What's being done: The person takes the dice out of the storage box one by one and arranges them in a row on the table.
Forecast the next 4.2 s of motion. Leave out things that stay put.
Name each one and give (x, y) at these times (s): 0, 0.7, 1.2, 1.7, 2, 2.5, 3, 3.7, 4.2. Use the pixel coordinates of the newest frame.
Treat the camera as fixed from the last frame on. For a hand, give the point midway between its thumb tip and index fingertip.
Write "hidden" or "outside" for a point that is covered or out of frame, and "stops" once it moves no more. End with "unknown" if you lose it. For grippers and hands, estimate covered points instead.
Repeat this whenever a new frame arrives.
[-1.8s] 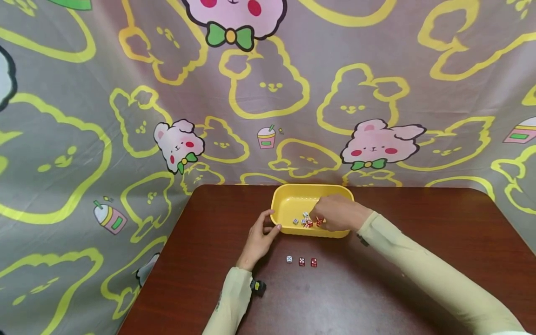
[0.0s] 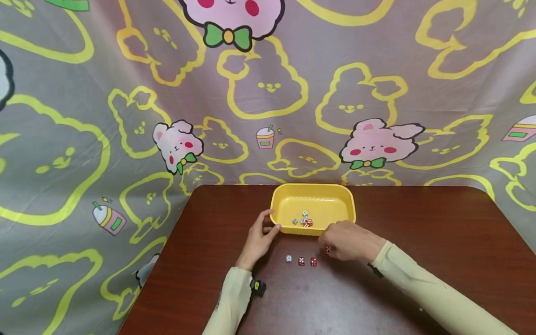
red die with white pips: (328, 248) (329, 257) (330, 260) stops
right hand: (329, 253) (333, 260) (334, 261) (332, 263) (333, 264) (332, 264) (331, 260) (325, 252) (321, 240)

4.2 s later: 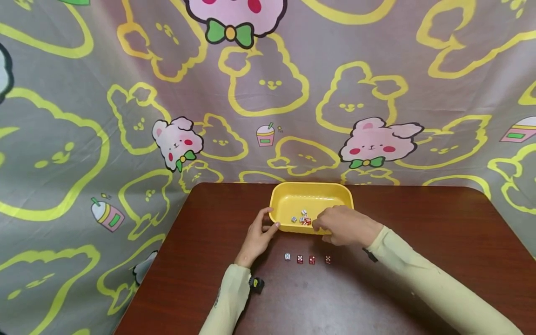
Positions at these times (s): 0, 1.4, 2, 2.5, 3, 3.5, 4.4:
right hand: (320, 238) (314, 217) (310, 214) (308, 213) (308, 216) stops

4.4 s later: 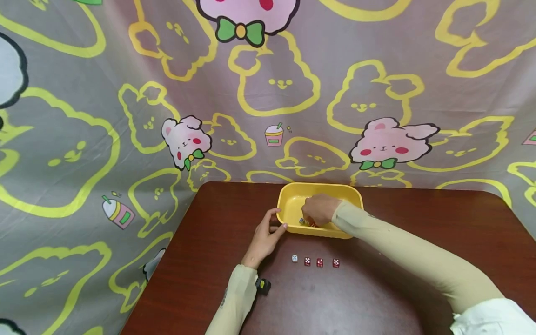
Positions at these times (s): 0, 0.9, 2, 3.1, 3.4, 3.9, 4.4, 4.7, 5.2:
red die with white pips: (313, 223) (313, 222) (322, 217) (333, 226) (335, 231) (339, 238) (347, 245) (348, 250) (350, 256)
right hand: (316, 222) (317, 221) (322, 218) (333, 229) (335, 235) (340, 241) (348, 248) (350, 253) (352, 257)

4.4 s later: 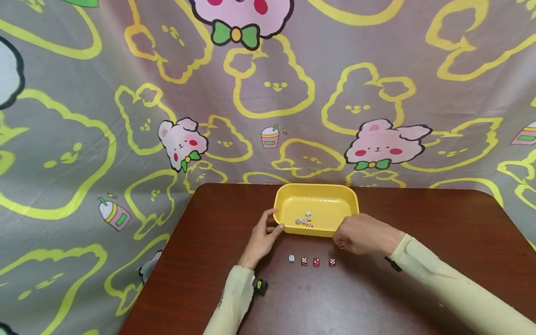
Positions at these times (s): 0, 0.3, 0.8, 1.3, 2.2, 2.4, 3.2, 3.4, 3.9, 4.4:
red die with white pips: (343, 245) (344, 250) (346, 255) (346, 260) stops
right hand: (344, 247) (346, 252) (348, 256) (351, 260) (351, 263) (347, 261) (334, 244) (330, 238) (320, 224) (312, 214)

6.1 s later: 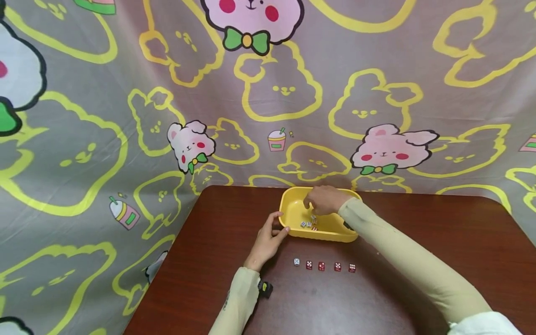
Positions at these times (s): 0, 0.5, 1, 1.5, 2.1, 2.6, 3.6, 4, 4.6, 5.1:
white die: (313, 219) (313, 219) (312, 216) (312, 215) (312, 213) (310, 210) (304, 222) (302, 229) (298, 244) (295, 262)
right hand: (309, 212) (311, 216) (311, 218) (312, 219) (312, 218) (310, 217) (305, 226) (302, 233) (297, 247) (294, 264)

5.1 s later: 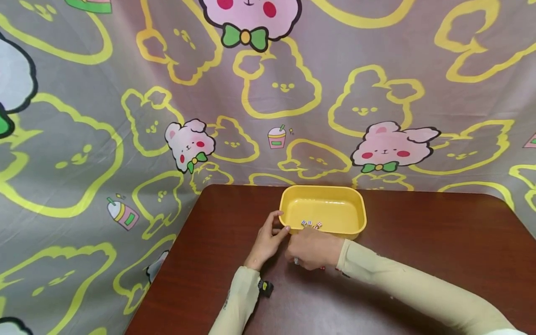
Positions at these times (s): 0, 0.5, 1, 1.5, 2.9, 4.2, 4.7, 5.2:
white die: (296, 261) (294, 274) (293, 277) hidden (293, 279) stops
right hand: (295, 263) (294, 277) (294, 280) (294, 283) (299, 260) (308, 228) (312, 222) (315, 221)

